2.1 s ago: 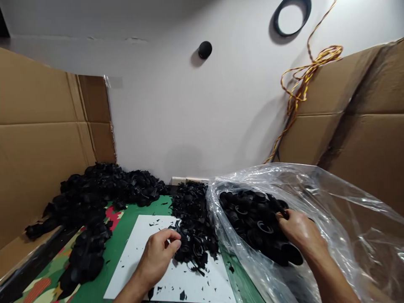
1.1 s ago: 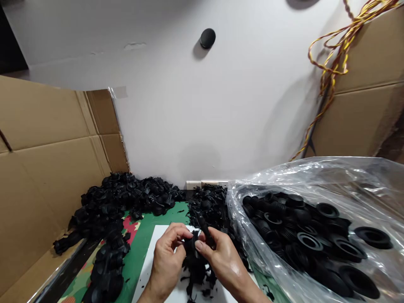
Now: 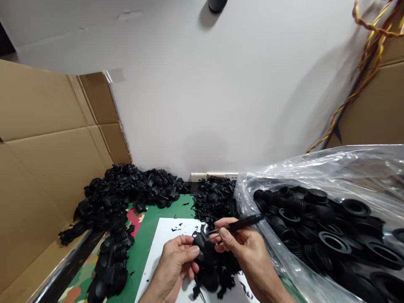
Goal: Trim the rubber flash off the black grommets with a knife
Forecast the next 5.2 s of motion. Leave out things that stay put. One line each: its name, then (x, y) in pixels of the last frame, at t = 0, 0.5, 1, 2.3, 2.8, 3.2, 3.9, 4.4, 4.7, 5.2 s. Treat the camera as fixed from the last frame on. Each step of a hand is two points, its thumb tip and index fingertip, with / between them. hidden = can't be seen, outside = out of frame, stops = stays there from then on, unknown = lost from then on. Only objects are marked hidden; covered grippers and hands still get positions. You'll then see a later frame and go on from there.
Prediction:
black-handled trimming knife: (239, 225) (228, 238) (240, 225) (228, 231) (204, 254) (232, 226) (210, 248) (206, 249) (237, 217) (228, 231)
black ribbed rubber grommet: (203, 246) (200, 245) (202, 254) (197, 266) (198, 259) (193, 266) (191, 248) (194, 262) outside (185, 250)
left hand: (203, 247)/(196, 243) (198, 241)/(193, 238) (197, 248)/(194, 236) (198, 277)/(192, 259) (199, 262)/(201, 239) (199, 273)/(185, 245) (193, 244)/(191, 243) (196, 263)/(205, 261) (211, 295)/(206, 286) (182, 242)/(189, 247)
right hand: (218, 227)/(216, 224) (208, 239)/(207, 238) (228, 221)/(227, 224) (218, 232)/(212, 230) (207, 249)/(205, 260) (226, 222)/(228, 235) (196, 246)/(197, 257) (206, 254)/(208, 265) (226, 222)/(227, 232) (219, 228)/(213, 227)

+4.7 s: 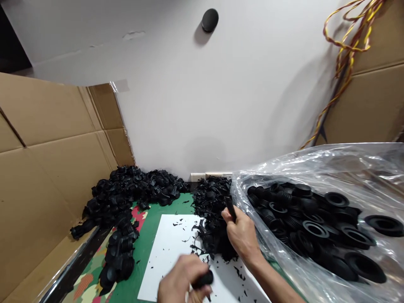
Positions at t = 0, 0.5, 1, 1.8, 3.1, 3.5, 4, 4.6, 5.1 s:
black-handled trimming knife: (231, 210) (223, 221) (214, 230) (216, 226) (212, 230) (212, 231) (206, 236) (220, 222) (208, 237)
black ribbed rubber grommet: (203, 279) (185, 237) (186, 231) (191, 225) (190, 230) (195, 235) (194, 234) (188, 230) (194, 233)
left hand: (207, 271)/(203, 264) (182, 230)/(189, 236) (183, 226)/(190, 223) (192, 222)/(194, 219) (187, 219)/(187, 217) (193, 226)/(194, 231) (199, 238)/(194, 238) (184, 222)/(190, 233) (194, 229)/(194, 236)
right hand: (222, 214)/(222, 222) (215, 219)/(210, 218) (203, 230)/(204, 239) (205, 226)/(204, 234) (202, 231)/(200, 237) (202, 233)/(200, 238) (204, 237)/(205, 246) (214, 222)/(217, 232) (205, 234)/(201, 242)

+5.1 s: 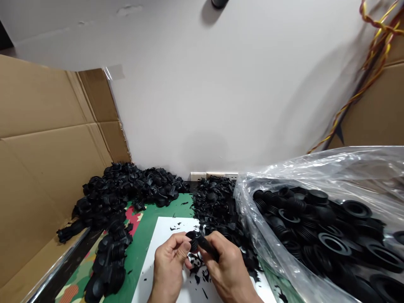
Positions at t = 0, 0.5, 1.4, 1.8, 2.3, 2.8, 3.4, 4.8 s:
black-handled trimming knife: (209, 247) (229, 226) (214, 242) (218, 238) (219, 238) (216, 239) (242, 233) (227, 236)
black ribbed rubber grommet: (193, 242) (188, 246) (193, 247) (196, 247) (195, 247) (191, 252) (189, 254) (188, 254)
left hand: (193, 239)/(193, 246) (183, 235)/(191, 245) (198, 254)/(193, 237) (197, 253)/(192, 238) (196, 252)/(194, 236) (192, 250)/(194, 249) (191, 251)/(193, 255) (190, 252)/(193, 255)
right hand: (205, 244)/(201, 254) (222, 226)/(221, 233) (198, 241)/(202, 253) (200, 240)/(207, 255) (201, 239)/(206, 254) (196, 240)/(199, 254) (223, 223)/(218, 240) (206, 240)/(205, 242)

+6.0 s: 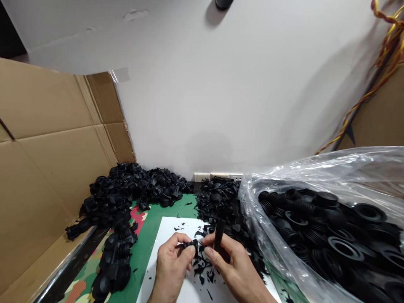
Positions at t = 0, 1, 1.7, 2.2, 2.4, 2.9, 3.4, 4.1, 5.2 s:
black-handled trimming knife: (218, 237) (218, 239) (218, 241) (235, 236) (228, 242) (226, 250) (242, 228) (222, 233) (209, 245)
black ribbed rubber grommet: (190, 247) (199, 252) (201, 253) (192, 255) (191, 256) (192, 259) (197, 257) (197, 255) (194, 254)
left hand: (195, 244)/(192, 245) (207, 256)/(202, 243) (207, 261)/(204, 243) (199, 260)/(201, 251) (201, 258)/(203, 254) (205, 260)/(204, 260) (201, 263)/(202, 252) (202, 261)/(202, 249) (195, 235)/(199, 254)
right hand: (205, 247)/(203, 248) (205, 247)/(214, 259) (209, 247)/(214, 261) (216, 239)/(212, 234) (208, 246)/(208, 240) (205, 253)/(202, 255) (223, 230)/(222, 237) (210, 239)/(209, 244) (196, 255)/(200, 260)

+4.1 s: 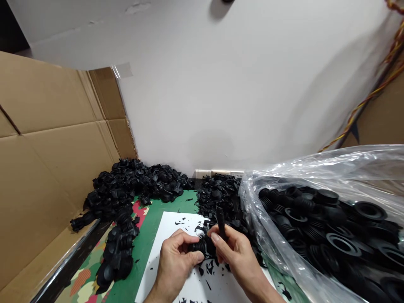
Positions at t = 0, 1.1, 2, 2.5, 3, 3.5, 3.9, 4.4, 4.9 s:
black-handled trimming knife: (222, 227) (209, 238) (210, 235) (213, 234) (307, 188) (265, 196) (246, 203) (224, 217) (238, 233)
black ribbed rubber grommet: hidden hidden hidden hidden hidden (213, 212) (194, 213) (199, 227) (200, 230)
left hand: (201, 253)/(201, 242) (195, 228)/(198, 246) (194, 223)/(197, 237) (198, 226)/(199, 242) (206, 232)/(203, 240) (229, 231)/(236, 234) (192, 211)/(194, 205) (199, 225)/(191, 220) (202, 230)/(192, 227)
right hand: (209, 232)/(208, 237) (196, 247)/(200, 252) (197, 241)/(205, 246) (198, 238)/(205, 245) (308, 187)/(303, 185) (249, 199)/(242, 204) (230, 203)/(226, 212) (217, 220)/(212, 223) (216, 230)/(216, 228)

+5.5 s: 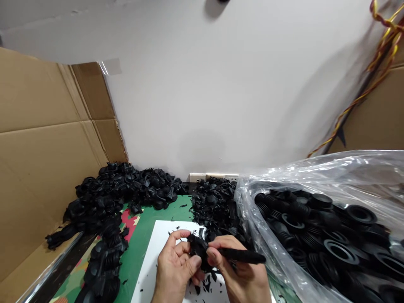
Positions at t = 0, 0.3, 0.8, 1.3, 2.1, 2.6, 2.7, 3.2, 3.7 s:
black-handled trimming knife: (237, 255) (236, 239) (243, 234) (217, 240) (215, 239) (209, 246) (209, 245) (220, 228) (210, 244)
black ribbed rubber grommet: (198, 248) (194, 249) (180, 245) (197, 252) (199, 255) (198, 249) (198, 249) (197, 258) (191, 243)
left hand: (202, 251)/(190, 236) (194, 245)/(187, 235) (175, 239)/(171, 235) (194, 247)/(190, 244) (198, 253)/(193, 241) (202, 258)/(196, 238) (202, 259)/(196, 237) (196, 258)/(193, 239) (188, 236)/(187, 233)
right hand: (211, 250)/(208, 253) (225, 234)/(221, 240) (225, 231)/(225, 233) (207, 245)/(205, 250) (213, 245)/(210, 256) (209, 254)/(208, 266) (210, 254)/(206, 266) (216, 239)/(216, 249) (198, 248)/(202, 260)

